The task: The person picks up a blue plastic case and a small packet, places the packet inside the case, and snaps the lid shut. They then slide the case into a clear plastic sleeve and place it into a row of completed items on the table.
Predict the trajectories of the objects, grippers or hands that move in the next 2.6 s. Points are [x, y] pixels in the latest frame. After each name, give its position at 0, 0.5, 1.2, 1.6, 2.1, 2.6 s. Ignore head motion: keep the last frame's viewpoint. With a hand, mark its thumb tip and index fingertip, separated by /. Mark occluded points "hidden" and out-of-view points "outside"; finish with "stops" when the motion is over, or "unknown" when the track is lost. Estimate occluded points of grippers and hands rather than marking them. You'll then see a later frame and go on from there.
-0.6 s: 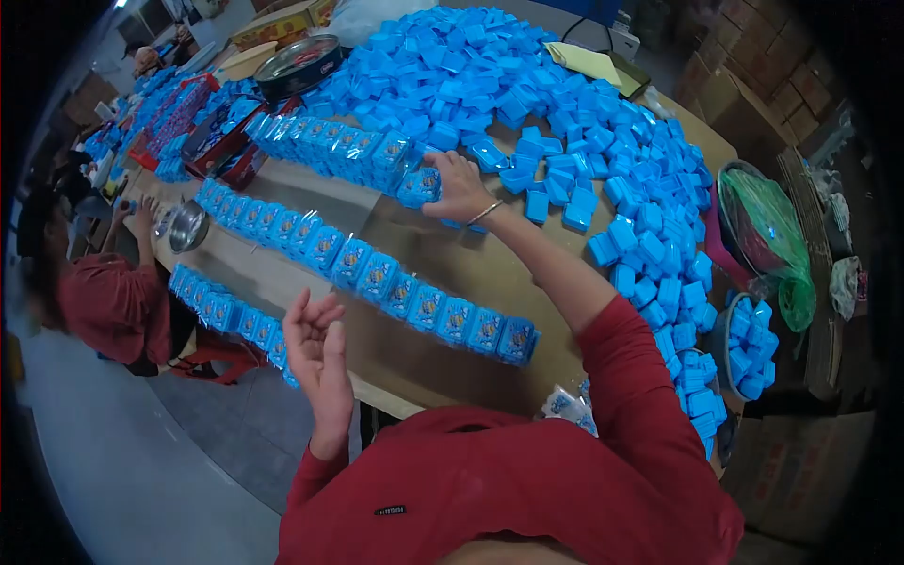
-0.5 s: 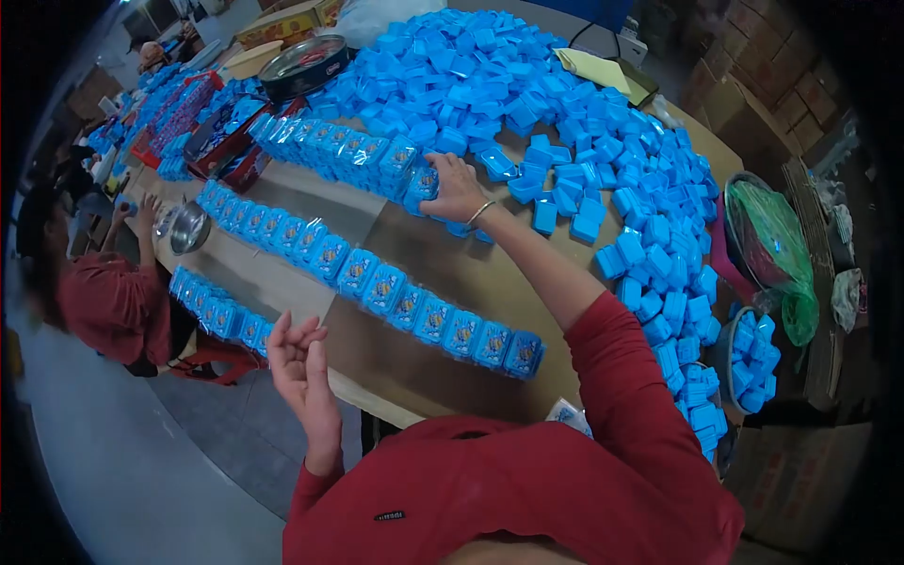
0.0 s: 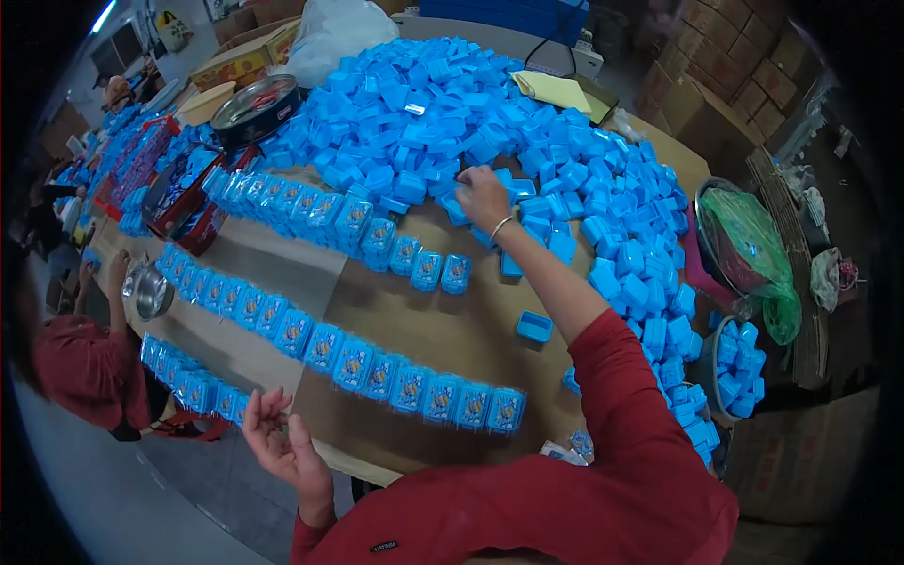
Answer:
clear plastic bag of small packets: [568, 451] [564, 461] [559, 475] [561, 468] [563, 464] [569, 472]
left hand: [293, 421]/[252, 392] [287, 407]/[248, 380] [573, 499]/[587, 471] [563, 498]/[572, 478] [574, 483]/[591, 460] [600, 462]/[594, 463]
right hand: [453, 195]/[465, 175] [500, 140]/[529, 138] [574, 439]/[595, 415] [584, 465]/[593, 460] [602, 459]/[603, 450] [623, 460]/[622, 452]

